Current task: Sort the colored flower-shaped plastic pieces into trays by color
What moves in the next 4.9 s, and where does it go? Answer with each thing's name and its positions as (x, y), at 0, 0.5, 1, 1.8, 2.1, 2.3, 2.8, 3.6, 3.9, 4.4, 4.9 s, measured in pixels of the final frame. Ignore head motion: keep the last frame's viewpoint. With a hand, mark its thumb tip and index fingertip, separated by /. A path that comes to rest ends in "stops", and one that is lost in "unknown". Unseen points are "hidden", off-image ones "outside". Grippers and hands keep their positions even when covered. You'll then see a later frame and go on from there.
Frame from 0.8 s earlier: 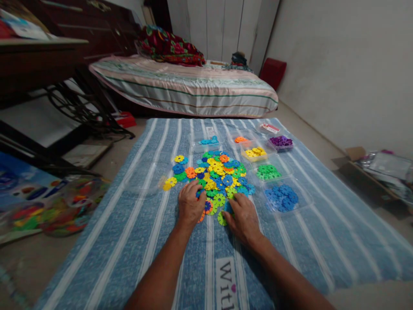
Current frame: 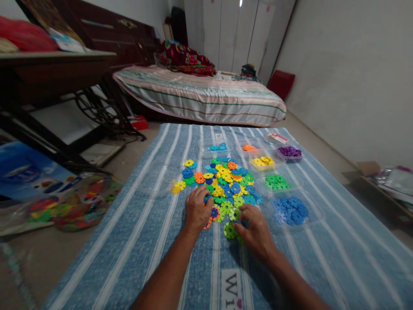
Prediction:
light blue flower piece: (229, 174) (222, 141) hidden hidden hidden hidden hidden hidden hidden hidden hidden
right hand: (236, 222)/(239, 225) (222, 142)/(226, 139) (244, 200)/(243, 203) (249, 205)/(249, 198) (248, 205)/(249, 200) (249, 206)/(248, 206) (235, 187)/(240, 197) (241, 201)/(241, 201) (232, 223)/(228, 218) (256, 205)/(248, 203) (255, 205)/(250, 205)

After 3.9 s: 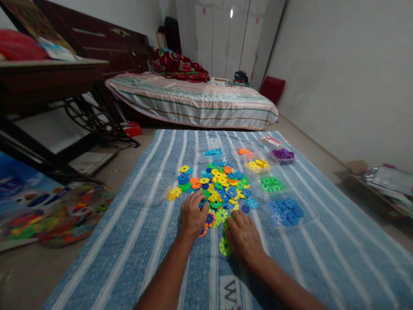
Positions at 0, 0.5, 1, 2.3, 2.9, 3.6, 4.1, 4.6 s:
light blue flower piece: (252, 204) hidden hidden (245, 203) (220, 171) hidden hidden hidden
right hand: (230, 228)/(226, 223) (253, 208)/(245, 206) (252, 208)/(247, 208) (251, 212)/(244, 208) (221, 170)/(221, 172) (249, 207)/(245, 211) (239, 203)/(239, 205) (227, 183)/(227, 186)

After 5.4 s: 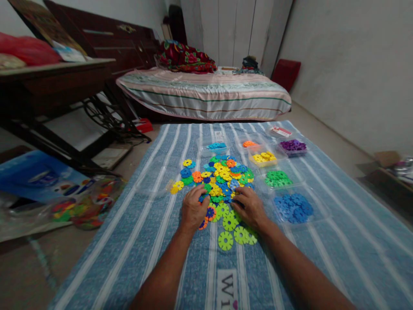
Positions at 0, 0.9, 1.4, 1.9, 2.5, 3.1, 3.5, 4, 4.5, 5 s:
orange flower piece: (210, 214) (210, 214) (210, 214) (210, 214) (214, 216) (210, 198) (244, 134) (258, 141) stops
small dark blue flower piece: (210, 213) (210, 213) (210, 213) (210, 213) (215, 215) (228, 217) stops
left hand: (206, 196)/(208, 193) (207, 197)/(209, 195) (205, 203)/(203, 202) (207, 219)/(206, 216) (212, 221)/(209, 216) (211, 193)/(205, 200) (240, 132)/(234, 136) (205, 196)/(203, 201) (203, 228)/(200, 227) (211, 229)/(213, 222)

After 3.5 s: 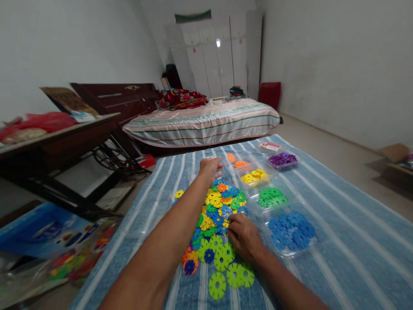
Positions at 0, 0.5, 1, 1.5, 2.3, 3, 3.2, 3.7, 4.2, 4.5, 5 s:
orange flower piece: (231, 158) (246, 162) (246, 162) (246, 162) (246, 162) (246, 162) (246, 162) (246, 162) hidden hidden hidden
orange flower piece: (190, 264) (190, 264) (194, 268) (196, 272) (195, 270) (193, 269) (194, 276) (218, 195) (246, 161) hidden hidden
small dark blue flower piece: (189, 267) (189, 267) (192, 272) (196, 277) (202, 286) stops
left hand: (224, 159)/(220, 163) (195, 233)/(193, 239) (195, 274)/(193, 273) (202, 275)/(206, 264) (195, 277)/(197, 282) (194, 276)/(188, 276) (194, 278)/(185, 281) (216, 191)/(214, 193) (209, 198)/(207, 200) (183, 249)/(176, 253) (181, 260)/(177, 264)

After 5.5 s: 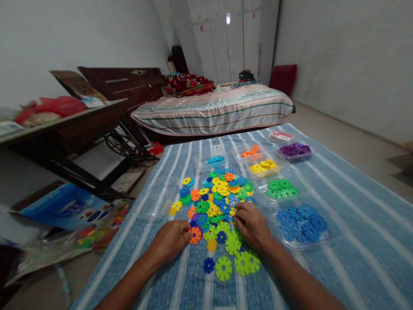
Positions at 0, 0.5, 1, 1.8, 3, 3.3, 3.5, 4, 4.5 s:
orange flower piece: (194, 235) (197, 232) (230, 162) (253, 151) hidden hidden hidden hidden hidden
purple flower piece: (194, 226) (194, 226) (194, 226) (193, 236) (249, 179) hidden hidden hidden hidden
left hand: (189, 235)/(187, 242) (197, 231)/(187, 238) (229, 162)/(225, 165) (191, 231)/(186, 233) (244, 178)/(244, 180) (275, 143)/(272, 145) (255, 160)/(253, 161) (191, 207)/(188, 212) (194, 226)/(195, 222)

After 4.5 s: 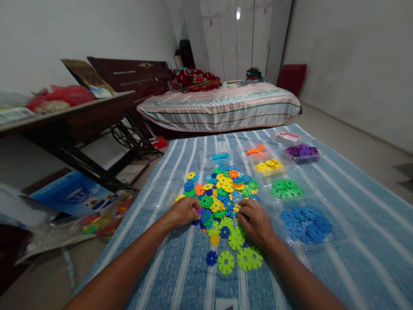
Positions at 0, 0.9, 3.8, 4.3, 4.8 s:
left hand: (197, 219)/(198, 216) (199, 206)/(197, 205) unknown

